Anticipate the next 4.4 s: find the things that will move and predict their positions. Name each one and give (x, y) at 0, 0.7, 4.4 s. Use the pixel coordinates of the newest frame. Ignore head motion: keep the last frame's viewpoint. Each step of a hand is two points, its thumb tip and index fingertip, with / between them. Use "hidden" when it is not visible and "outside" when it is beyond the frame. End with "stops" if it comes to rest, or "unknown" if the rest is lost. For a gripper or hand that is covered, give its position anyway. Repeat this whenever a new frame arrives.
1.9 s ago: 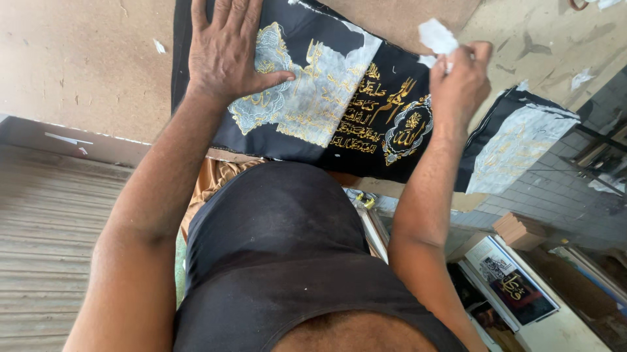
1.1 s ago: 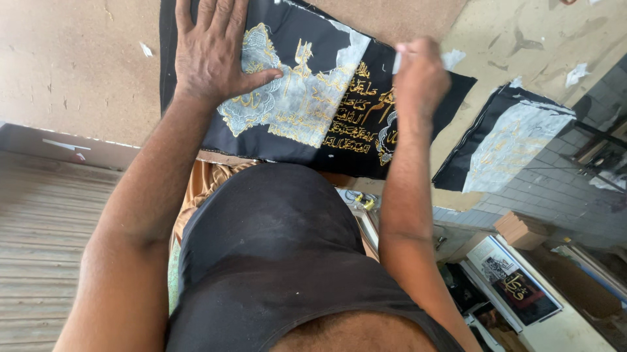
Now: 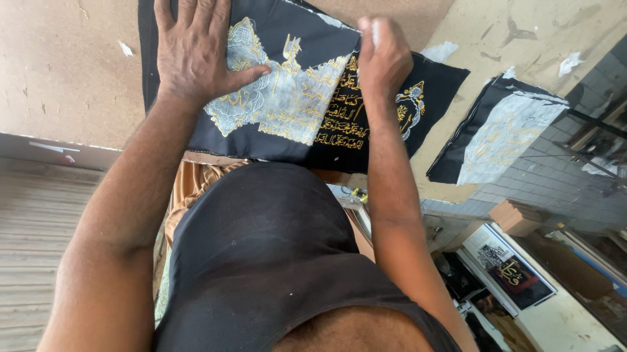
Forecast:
wad of torn white backing paper: (376, 33) (343, 20) hidden
right hand: (369, 22)/(378, 26) (338, 6)/(341, 4) (325, 14)/(327, 20)

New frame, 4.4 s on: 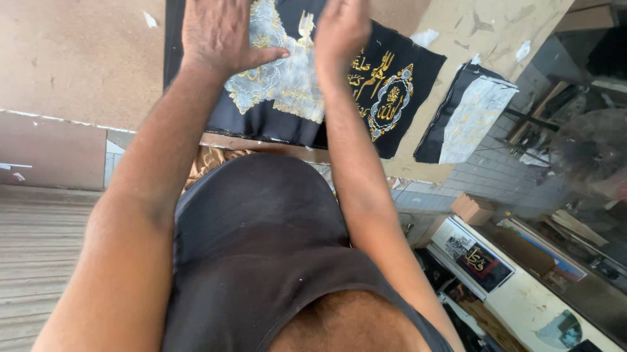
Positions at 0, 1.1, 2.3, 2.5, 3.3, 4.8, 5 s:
black cloth stack with gold calligraphy: (302, 73) (302, 73) (336, 82) (339, 84) (322, 68) (342, 86) (344, 87)
right hand: outside/(339, 5) (224, 144)/(233, 129) (238, 126)/(243, 123) (244, 138)/(249, 134) (401, 135)/(418, 126) (424, 143)/(421, 132) (424, 148)/(419, 136)

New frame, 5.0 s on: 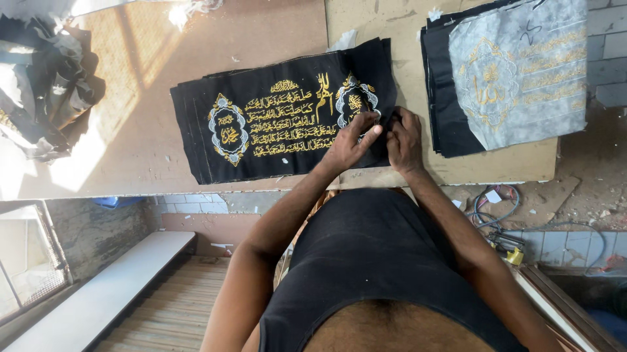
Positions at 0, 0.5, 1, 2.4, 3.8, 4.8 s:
black cloth stack with gold calligraphy: (284, 115) (285, 116) (275, 117) (184, 130) (175, 119) (247, 168)
left hand: (376, 129)/(372, 118) (210, 138)/(192, 144) (195, 138)/(193, 143) (164, 134)/(188, 140) (110, 158)/(128, 127) (47, 119)/outside
right hand: (389, 130)/(389, 122) (379, 127)/(387, 117) (389, 116)/(396, 111) (185, 155)/(191, 110) outside (124, 203)/(120, 171)

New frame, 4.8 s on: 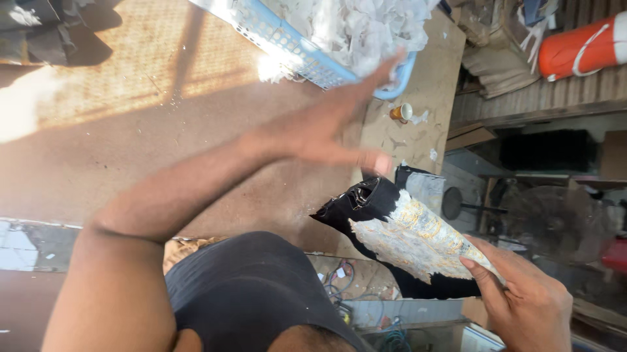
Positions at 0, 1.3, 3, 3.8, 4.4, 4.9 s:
black cloth stack with gold calligraphy: (407, 240) outside hidden hidden hidden hidden
folded black cloth stack with white backing marked 25: (421, 186) (421, 186) (416, 203) (469, 212) (298, 181) (293, 176)
left hand: (371, 170)/(380, 64) outside (247, 215)/(231, 212) (381, 211)/(362, 188) (256, 199)/(247, 188) (265, 211)/(261, 178)
right hand: (470, 261)/(473, 240) (374, 239)/(386, 233) (442, 215)/(439, 214) (504, 240)/(508, 228) (314, 211)/(332, 201) (272, 220)/(282, 213)

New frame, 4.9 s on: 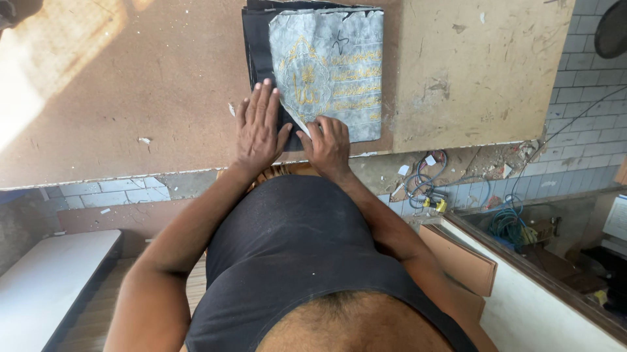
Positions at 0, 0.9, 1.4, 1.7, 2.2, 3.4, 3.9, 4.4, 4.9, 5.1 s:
bunch of torn white backing paper strips: (297, 121) (377, 105) (371, 101) (414, 124) (410, 138) (292, 76) (273, 58) (284, 34) (436, 35) (466, 24)
left hand: (289, 125)/(270, 88) (303, 135)/(278, 91) (312, 130)/(280, 81) (312, 129)/(280, 80) (313, 129)/(282, 81) (287, 142)/(273, 123) (288, 139)/(273, 122) (305, 79)/(279, 58) (309, 74)/(272, 43) (319, 69)/(275, 37)
right hand: (296, 135)/(308, 124) (386, 92)/(402, 87) (373, 108)/(381, 105) (428, 114)/(437, 114) (422, 142)/(429, 139) (288, 58)/(294, 61) (282, 49)/(288, 55) (285, 36)/(296, 25) (453, 28)/(465, 22) (475, 29)/(486, 21)

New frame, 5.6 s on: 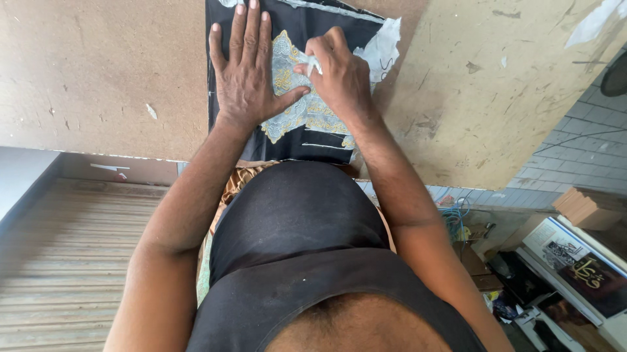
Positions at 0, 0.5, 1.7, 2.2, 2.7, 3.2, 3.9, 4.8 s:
bunch of torn white backing paper strips: (315, 66) (314, 62) (377, 56) (471, 47) hidden hidden hidden hidden
left hand: (314, 85)/(262, 16) (317, 85)/(266, 14) (313, 89)/(266, 13) (313, 87)/(266, 13) (302, 80)/(261, 14) (295, 71)/(252, 11) (299, 99)/(256, 38) (189, 117)/(152, 72)
right hand: (297, 66)/(315, 52) (298, 62)/(319, 46) (363, 58)/(377, 42) (483, 40)/(491, 35) unknown

